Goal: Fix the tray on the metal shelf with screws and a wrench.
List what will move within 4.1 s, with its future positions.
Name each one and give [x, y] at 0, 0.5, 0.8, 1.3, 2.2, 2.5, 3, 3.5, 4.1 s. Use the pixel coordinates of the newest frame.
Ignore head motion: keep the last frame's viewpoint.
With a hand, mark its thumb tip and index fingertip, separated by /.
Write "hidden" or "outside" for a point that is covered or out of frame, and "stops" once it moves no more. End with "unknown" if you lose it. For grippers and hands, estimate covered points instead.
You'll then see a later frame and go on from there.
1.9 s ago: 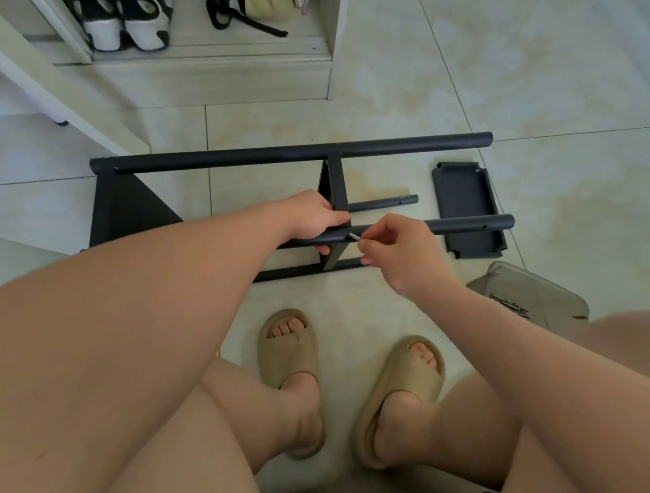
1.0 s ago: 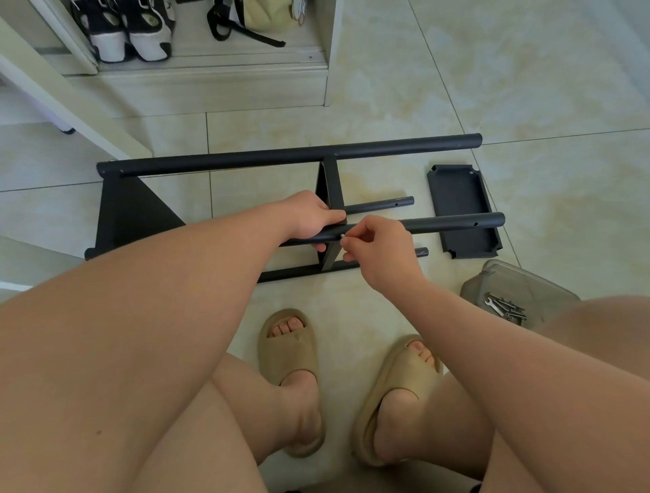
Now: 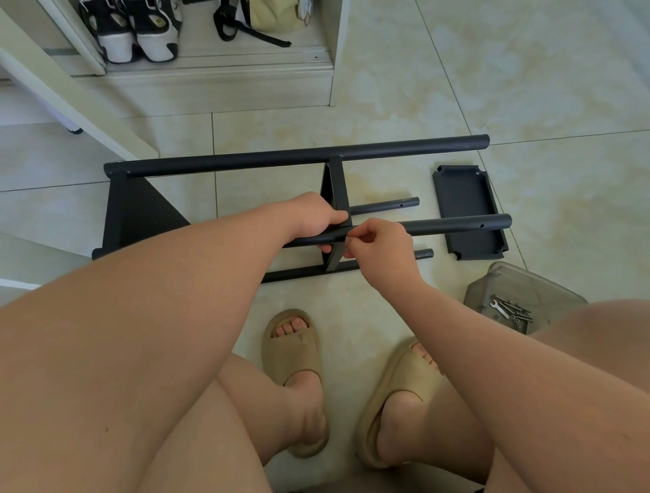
black metal shelf frame: [335, 205] [336, 205] [330, 193] [323, 186] [325, 201] stops
silver screw: [348, 237] [348, 236] [343, 218] [338, 211] stops
left hand: [346, 212]/[337, 231] [347, 211]/[340, 227] [342, 193]/[334, 210] [337, 187]/[329, 205] [501, 271]/[494, 270] [489, 298]/[472, 288] [488, 304]/[488, 304] [489, 305]/[486, 306] [489, 305]/[477, 301]
right hand: [355, 236]/[348, 238] [349, 231]/[372, 219] [345, 212]/[366, 202] [344, 206]/[362, 189] [544, 295]/[538, 270] [531, 299]/[524, 286] [527, 319]/[521, 316] [523, 316]/[520, 316] [521, 315]/[521, 314]

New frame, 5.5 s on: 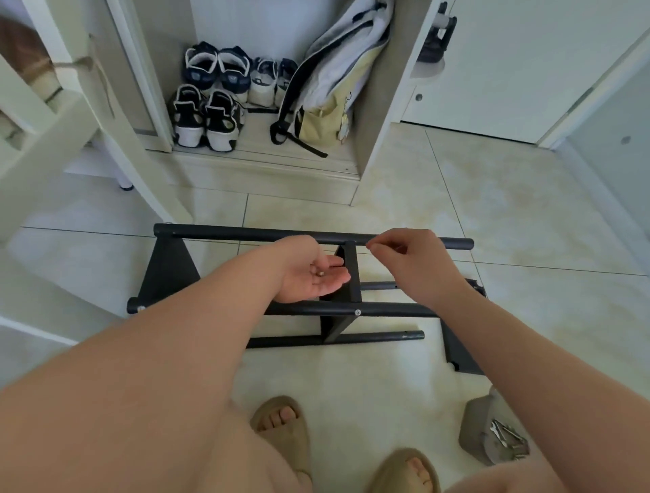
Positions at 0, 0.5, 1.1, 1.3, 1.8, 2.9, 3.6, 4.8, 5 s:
small silver nut: [321, 272] [327, 284] [332, 294] hidden hidden hidden hidden hidden hidden
left hand: [324, 275]/[343, 270] [319, 272]/[319, 277] [336, 295]/[328, 298] [334, 302]/[329, 305] [330, 293]/[335, 296] [339, 302]/[347, 302] [344, 304]/[352, 311] stops
right hand: [374, 243]/[364, 249] [345, 317]/[342, 258] [352, 309]/[348, 242] [349, 317]/[341, 241] [346, 315]/[339, 245] [345, 316]/[345, 241] stops

